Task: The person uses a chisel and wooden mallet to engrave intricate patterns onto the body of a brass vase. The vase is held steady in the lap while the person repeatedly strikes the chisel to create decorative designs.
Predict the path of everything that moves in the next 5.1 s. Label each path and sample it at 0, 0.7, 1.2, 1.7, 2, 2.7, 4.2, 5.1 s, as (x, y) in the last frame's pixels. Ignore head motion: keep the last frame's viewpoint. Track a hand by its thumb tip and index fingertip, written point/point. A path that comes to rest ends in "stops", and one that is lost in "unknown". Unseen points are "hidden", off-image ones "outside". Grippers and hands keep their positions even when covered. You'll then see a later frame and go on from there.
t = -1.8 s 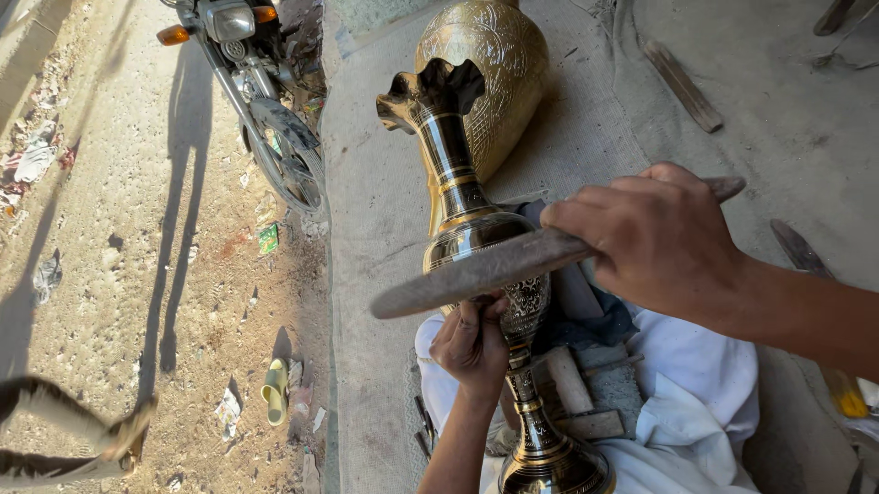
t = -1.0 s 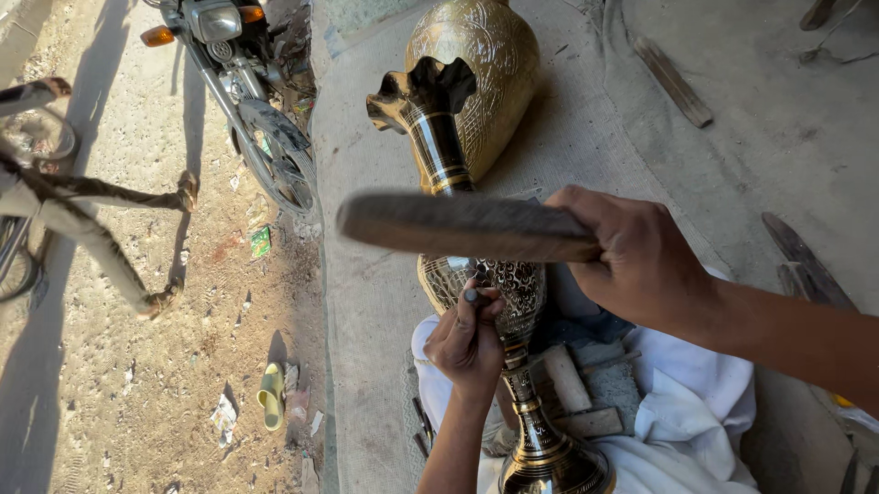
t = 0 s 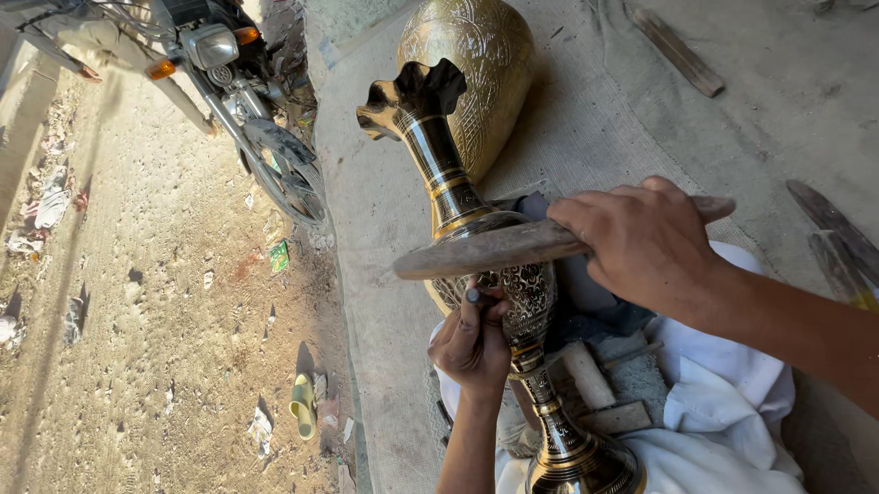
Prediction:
long flat wooden mallet stick: (560, 239) (496, 239) (505, 231) (530, 211) (564, 141) (556, 234) (646, 281) (536, 293)
small metal chisel: (474, 294) (474, 296) (480, 291) (491, 284) (496, 279) (500, 283) (470, 310) hidden
left hand: (493, 297)/(476, 279) (487, 300)/(471, 281) (487, 298)/(478, 280) (490, 300)/(485, 274) (502, 298)/(490, 272) (494, 305)/(489, 269) (490, 317)/(475, 305) (485, 315)/(480, 305)
right hand: (583, 250)/(551, 203) (543, 223)/(544, 223) (558, 221)/(543, 206) (573, 221)/(553, 195) (579, 236)/(547, 214) (613, 229)/(582, 212) (683, 314)/(661, 254) (590, 282)/(570, 255)

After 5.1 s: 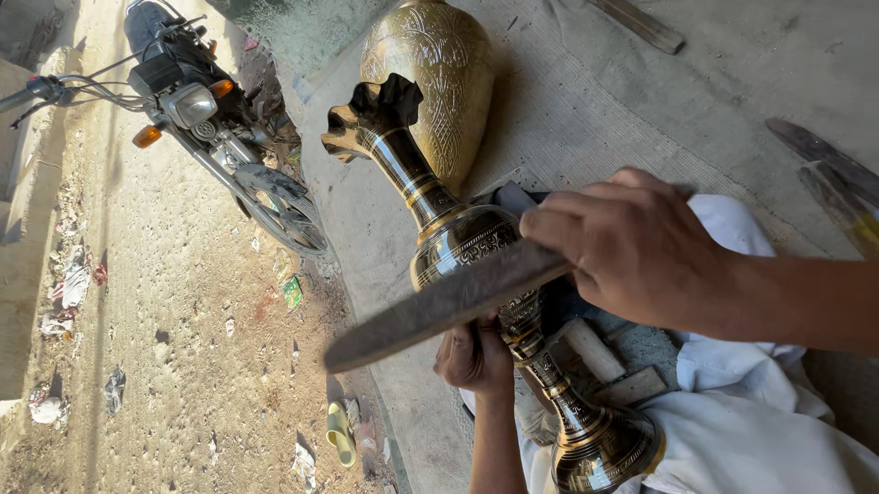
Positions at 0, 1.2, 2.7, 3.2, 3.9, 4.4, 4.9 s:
long flat wooden mallet stick: (511, 274) (501, 266) (549, 251) (560, 263) (606, 242) (539, 244) (507, 263)
left hand: (477, 308)/(469, 298) (483, 310)/(455, 309) (484, 313)/(482, 296) (487, 320)/(494, 300) (479, 306)/(461, 292) (477, 307)/(465, 299) (479, 306)/(466, 297)
right hand: (563, 254)/(535, 231) (543, 229)/(532, 221) (581, 246)/(539, 214) (617, 250)/(556, 221) (640, 258)/(606, 212) (545, 227)/(524, 225) (541, 243)/(496, 220)

